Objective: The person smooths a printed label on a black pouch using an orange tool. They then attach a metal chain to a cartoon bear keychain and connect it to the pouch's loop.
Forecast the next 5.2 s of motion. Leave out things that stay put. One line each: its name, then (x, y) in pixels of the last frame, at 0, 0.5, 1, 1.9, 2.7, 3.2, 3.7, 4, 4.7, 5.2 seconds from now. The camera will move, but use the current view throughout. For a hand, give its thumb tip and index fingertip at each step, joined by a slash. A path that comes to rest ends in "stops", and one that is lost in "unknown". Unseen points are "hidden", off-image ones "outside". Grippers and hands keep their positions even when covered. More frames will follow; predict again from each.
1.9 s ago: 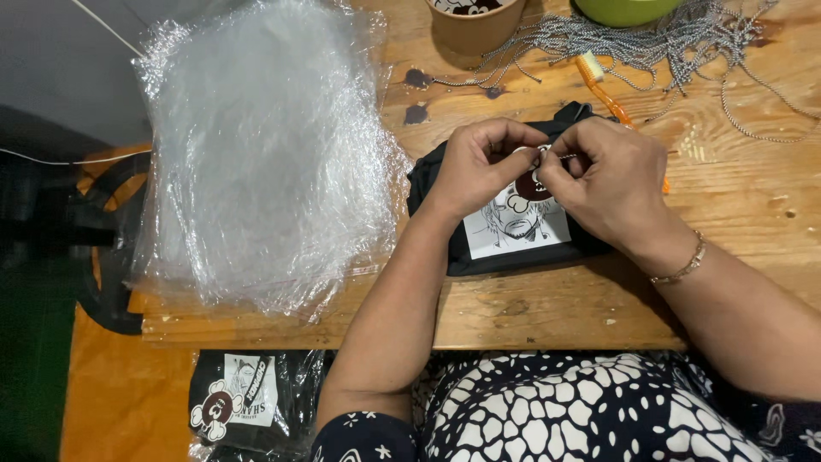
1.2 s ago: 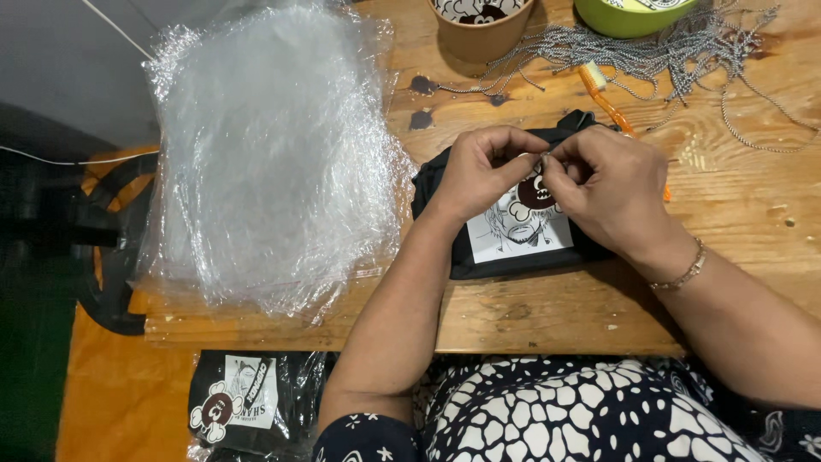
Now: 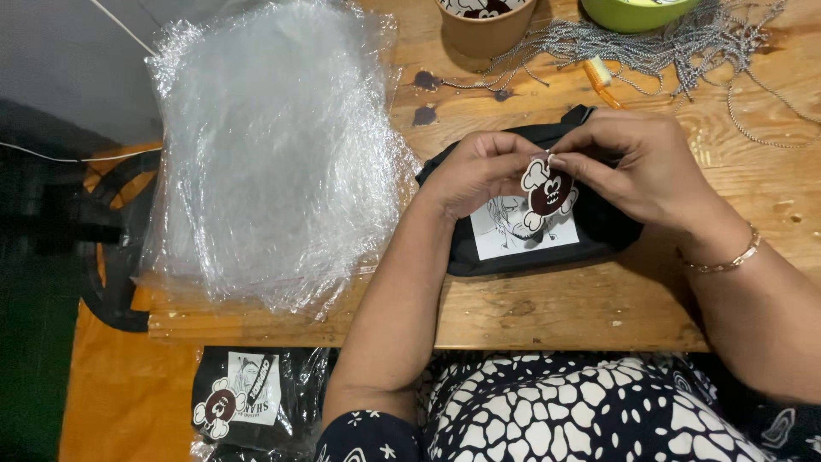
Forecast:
brown and white cartoon keychain charm: (549, 193) (547, 190) (549, 189) (552, 176) (556, 164) (557, 167) (557, 172) (555, 174) (555, 182) (551, 182)
left hand: (535, 160)/(546, 160) (539, 155)/(551, 152) (536, 154)/(543, 151) (540, 150)/(543, 142) (538, 151)/(541, 138) (537, 153)/(540, 142) (545, 152)/(548, 139) (538, 154)/(539, 137) (541, 155)/(549, 122) (543, 154)/(549, 116)

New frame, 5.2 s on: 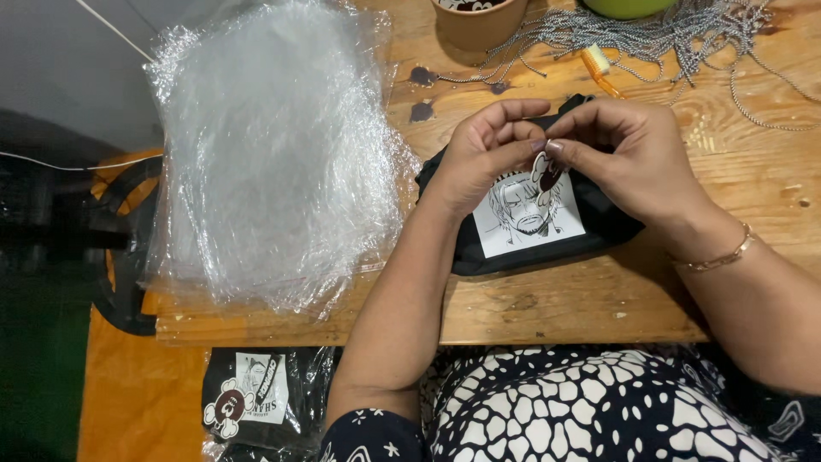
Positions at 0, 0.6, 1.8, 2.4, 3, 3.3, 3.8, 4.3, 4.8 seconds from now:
brown and white cartoon keychain charm: (549, 173) (545, 172) (552, 158) (551, 170) (555, 153) (552, 159) (554, 162) stops
short metal ball chain: (548, 144) (545, 142) (558, 130) (544, 144) (567, 125) (548, 138) (552, 135) stops
left hand: (540, 146)/(546, 107) (535, 130)/(543, 131) (531, 144)/(534, 135) (537, 142)/(545, 136) (530, 154)/(531, 118) (534, 153)/(535, 117) (542, 150)/(541, 114) (543, 152)/(543, 115) (543, 153)/(546, 120)
right hand: (547, 149)/(548, 141) (542, 147)/(545, 138) (569, 125)/(572, 128) (552, 142)/(560, 144) (575, 123)/(575, 130) (554, 139)/(558, 137) (557, 132)/(564, 130) (558, 131)/(566, 137) (558, 132)/(564, 138)

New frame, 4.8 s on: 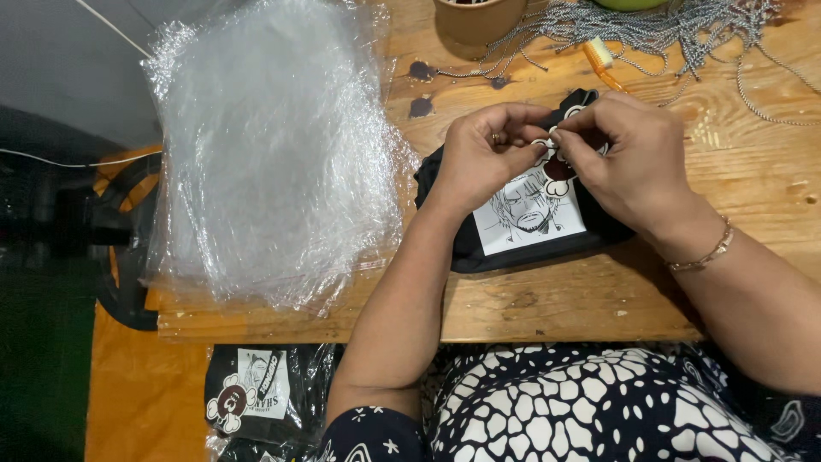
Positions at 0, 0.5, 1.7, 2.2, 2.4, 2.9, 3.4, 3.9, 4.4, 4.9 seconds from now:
brown and white cartoon keychain charm: (557, 162) (557, 164) (556, 163) (556, 160) (559, 153) (560, 148) (564, 144) (563, 148) (564, 148) (564, 157)
right hand: (559, 128)/(565, 133) (554, 130)/(556, 126) (553, 131)/(551, 126) (551, 131)/(557, 119) (552, 132)/(557, 131) (555, 128)/(554, 125) (558, 125)/(568, 125) (561, 126)/(567, 127) (565, 126)/(560, 126) (561, 127)/(565, 116)

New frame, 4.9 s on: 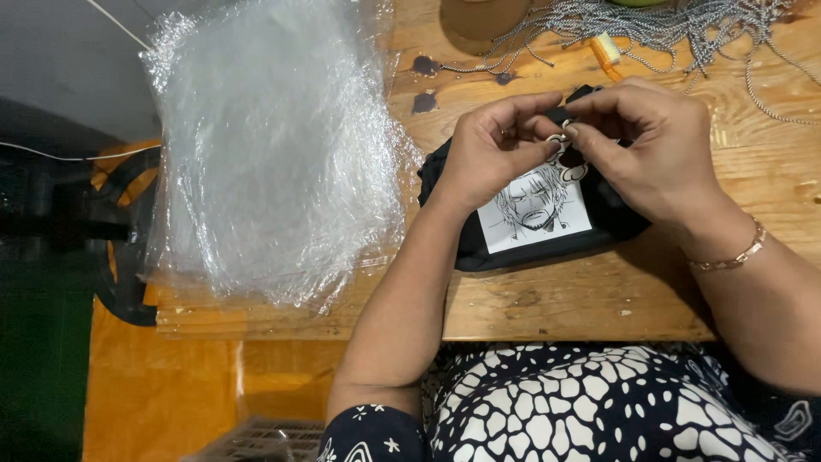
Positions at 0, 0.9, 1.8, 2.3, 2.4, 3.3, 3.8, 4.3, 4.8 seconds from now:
brown and white cartoon keychain charm: (570, 154) (565, 166) (558, 166) (554, 165) (553, 166) (562, 176) (566, 184) stops
short metal ball chain: (566, 126) (561, 134) (557, 137) (540, 113) (537, 114) (544, 136) (561, 141) (555, 132) (555, 134)
left hand: (556, 146)/(559, 101) (553, 140)/(558, 134) (547, 138)/(547, 146) (555, 133)/(554, 131) (551, 132)/(544, 140) (548, 146)/(532, 151) (552, 135)/(548, 147) (545, 122)/(538, 124) (556, 126)/(550, 124)
right hand: (567, 124)/(571, 112) (564, 134)/(566, 127) (564, 139)/(562, 129) (560, 129)/(559, 122) (557, 133)/(557, 125) (578, 135)/(574, 118) (577, 122)/(577, 114) (579, 113)/(573, 101) (557, 136)/(546, 131)

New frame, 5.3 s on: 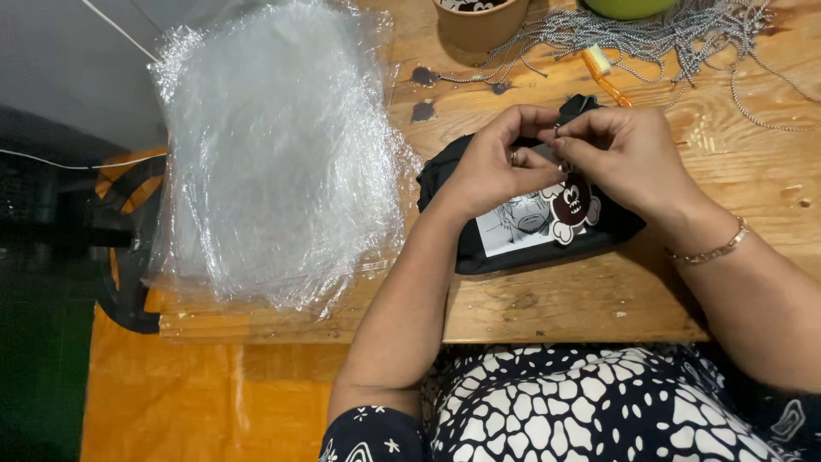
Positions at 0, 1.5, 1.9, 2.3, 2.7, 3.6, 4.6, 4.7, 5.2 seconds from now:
brown and white cartoon keychain charm: (571, 203) (562, 221) (564, 219) (566, 210) (566, 213) stops
short metal ball chain: (559, 144) hidden hidden (540, 160) (544, 162) hidden hidden hidden hidden
black pouch with white printed label: (531, 196) (528, 198) (528, 196) (528, 199) (529, 198) (519, 209) stops
left hand: (560, 180)/(554, 121) (508, 165)/(510, 159) (513, 156)/(513, 147) (522, 142)/(526, 122) (547, 113)/(561, 107) (561, 115)/(568, 107) (575, 125)/(576, 122) (574, 125)/(575, 123) (579, 135)/(574, 132)
right hand: (554, 143)/(550, 144) (545, 167)/(545, 164) (544, 167)/(543, 163) (551, 161)/(546, 154) (551, 166)/(553, 166) (548, 187)/(553, 184) (546, 195)/(555, 192) (548, 196)/(555, 192) (551, 206)/(558, 206)

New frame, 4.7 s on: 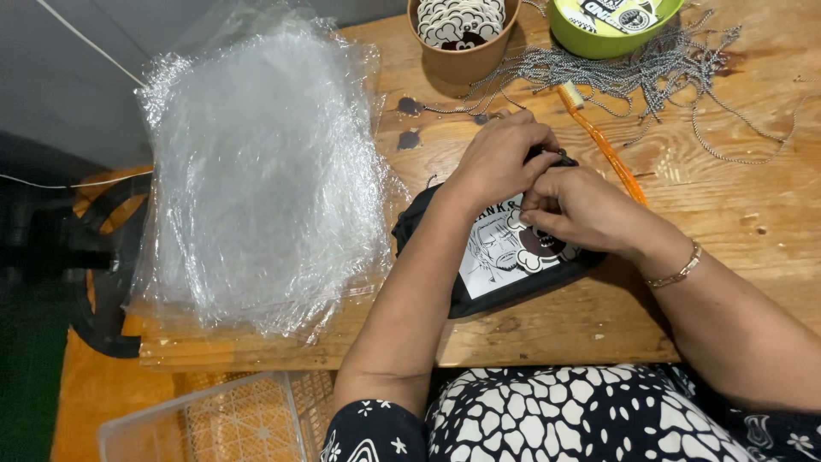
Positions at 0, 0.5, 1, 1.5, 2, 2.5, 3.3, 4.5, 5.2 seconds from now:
left hand: (551, 156)/(553, 154) (556, 166)/(552, 163) (554, 146)/(538, 160) (543, 165)/(518, 172) (552, 158)/(547, 148) (546, 165)/(545, 166) (533, 169)/(554, 169) (533, 161)/(533, 161) (509, 151)/(515, 152)
right hand: (529, 222)/(536, 219) (532, 232)/(539, 232) (546, 205)/(559, 210) (554, 204)/(565, 208) (553, 203)/(562, 207) (558, 206)/(568, 211) (552, 207)/(558, 214) (558, 203)/(553, 208) (544, 193)/(548, 202)

